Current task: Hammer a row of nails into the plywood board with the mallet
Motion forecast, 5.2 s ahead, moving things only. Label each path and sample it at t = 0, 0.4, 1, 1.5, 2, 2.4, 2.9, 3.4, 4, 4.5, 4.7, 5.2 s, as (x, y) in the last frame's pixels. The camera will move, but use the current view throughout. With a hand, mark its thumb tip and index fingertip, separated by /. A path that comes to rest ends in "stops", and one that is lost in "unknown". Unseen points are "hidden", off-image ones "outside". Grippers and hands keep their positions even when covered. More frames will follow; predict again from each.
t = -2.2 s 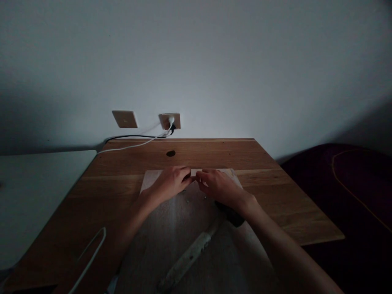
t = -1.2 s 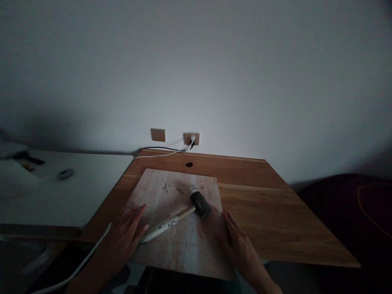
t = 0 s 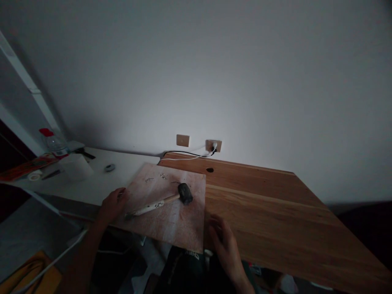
plywood board: (165, 200) (171, 203) (216, 215) (215, 214) (214, 214) (213, 214) (211, 212) (212, 213) (209, 214) (211, 222) (213, 223) (213, 225)
rubber mallet with pale handle: (164, 202) (164, 202) (164, 202) (164, 202) (164, 202) (164, 202) (164, 202) (164, 202) (164, 202) (164, 202) (164, 202) (246, 220)
left hand: (127, 192)/(125, 191) (131, 193)/(134, 191) (138, 194)/(164, 191) (155, 203)/(162, 190) (171, 205)/(168, 199) (172, 210)/(170, 203) (165, 204)/(161, 203) (187, 201)/(187, 193) (198, 205)/(194, 192) (199, 214)/(195, 198) (199, 216)/(194, 200) (196, 213)/(195, 196)
right hand: (211, 226)/(209, 218) (216, 228)/(215, 218) (285, 249)/(280, 241) (285, 255)/(277, 247) (282, 255)/(275, 246) (281, 254)/(275, 247) (281, 254)/(274, 246) (278, 250)/(272, 242) (251, 241)/(250, 227) (261, 256)/(256, 239) (253, 251)/(249, 235) (240, 232)/(230, 235)

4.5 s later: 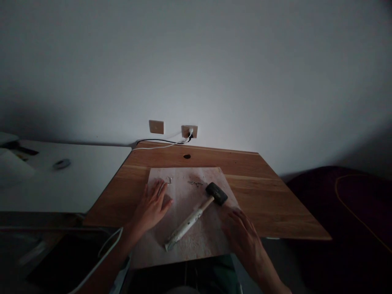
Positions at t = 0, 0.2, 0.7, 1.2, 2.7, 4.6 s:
rubber mallet with pale handle: (199, 212) (199, 212) (210, 214) (226, 216) (210, 222) (247, 225)
left hand: (174, 202)/(170, 187) (174, 204)/(169, 189) (171, 202)/(170, 184) (171, 201)/(170, 183) (171, 201)/(168, 186) (205, 206)/(212, 199)
right hand: (230, 229)/(227, 215) (223, 226)/(221, 213) (212, 212)/(204, 216) (234, 224)/(221, 227) (214, 243)/(214, 223) (238, 239)/(237, 227)

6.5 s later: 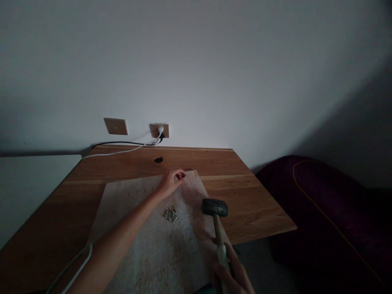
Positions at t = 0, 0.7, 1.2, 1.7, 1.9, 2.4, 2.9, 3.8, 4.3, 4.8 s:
rubber mallet with pale handle: (220, 239) (219, 241) (219, 241) (218, 241) (218, 240) (230, 229) (226, 200) (210, 199) (212, 195) (206, 202)
single small nail: (183, 176) (186, 181) stops
left hand: (185, 179)/(186, 178) (185, 184)/(190, 182) (188, 184)/(189, 181) (188, 184)/(187, 183) (187, 183)/(187, 184) (188, 185)/(188, 181) (187, 183)/(186, 185) (190, 186)/(187, 179) (188, 185)/(187, 183) (192, 191)/(189, 172)

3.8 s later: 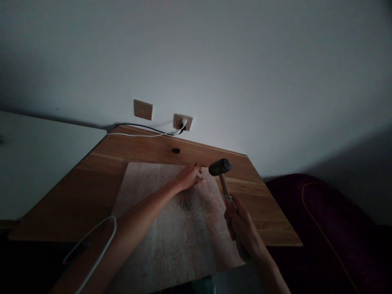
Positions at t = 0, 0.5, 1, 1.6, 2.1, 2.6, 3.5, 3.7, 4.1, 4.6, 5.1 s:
rubber mallet with pale handle: (228, 198) (233, 194) (224, 200) (220, 200) (225, 199) (224, 197) (219, 206) (221, 207) (226, 208) (217, 199) (225, 201)
left hand: (204, 182)/(201, 174) (202, 180)/(201, 178) (205, 186)/(204, 168) (208, 190)/(205, 166) (209, 190)/(206, 169) (207, 187)/(201, 174) (205, 186)/(203, 177) (205, 185)/(204, 175) (205, 187)/(205, 170) stops
right hand: (224, 200)/(223, 207) (229, 196)/(227, 202) (222, 203)/(221, 210) (218, 200)/(216, 207) (222, 201)/(221, 210) (222, 199)/(221, 209) (214, 210)/(213, 210) (216, 211)/(214, 212) (220, 214)/(218, 211) (213, 206)/(212, 203) (219, 206)/(219, 206)

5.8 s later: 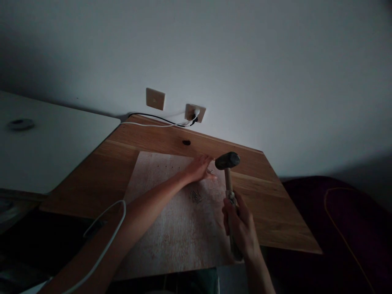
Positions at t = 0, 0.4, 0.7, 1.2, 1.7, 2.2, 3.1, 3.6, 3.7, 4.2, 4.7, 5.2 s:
rubber mallet with pale handle: (230, 193) (226, 195) (226, 195) (225, 194) (227, 202) (233, 201) (234, 192) (228, 193) (229, 193) (230, 193) (231, 190) (228, 192)
left hand: (215, 179)/(215, 162) (215, 178)/(216, 164) (215, 177)/(216, 165) (215, 177)/(213, 166) (213, 175)/(214, 167) (211, 174)/(210, 172) (209, 172)/(211, 165) (209, 173)/(210, 168) (210, 174)/(209, 171) (210, 175)/(209, 172) (210, 174)/(210, 172) (214, 176)/(212, 170)
right hand: (225, 198)/(223, 197) (221, 200)/(219, 196) (221, 200)/(219, 197) (220, 198)/(224, 189) (222, 199)/(229, 184) (232, 196)/(226, 197) (228, 190)/(230, 179) (224, 196)/(225, 179) (224, 196)/(225, 180) (225, 194)/(227, 179) (226, 193)/(227, 176) (224, 193)/(223, 178)

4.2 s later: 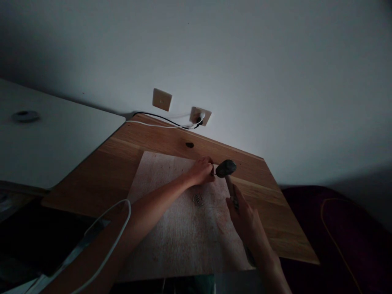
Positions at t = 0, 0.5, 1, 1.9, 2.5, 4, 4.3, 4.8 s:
rubber mallet with pale handle: (233, 198) (235, 195) (231, 196) (231, 197) (233, 197) (237, 210) stops
left hand: (213, 178)/(212, 175) (213, 177)/(212, 175) (217, 180)/(214, 173) (216, 181)/(213, 177) (217, 183)/(217, 168) (220, 184)/(221, 168) (219, 175)/(222, 166) (199, 196)/(208, 200)
right hand: (228, 198)/(230, 183) (229, 197)/(230, 181) (228, 197)/(227, 182) (228, 199)/(229, 184) (228, 201)/(229, 184) (233, 212)/(233, 197) (234, 214)/(234, 197) (236, 214)/(235, 197)

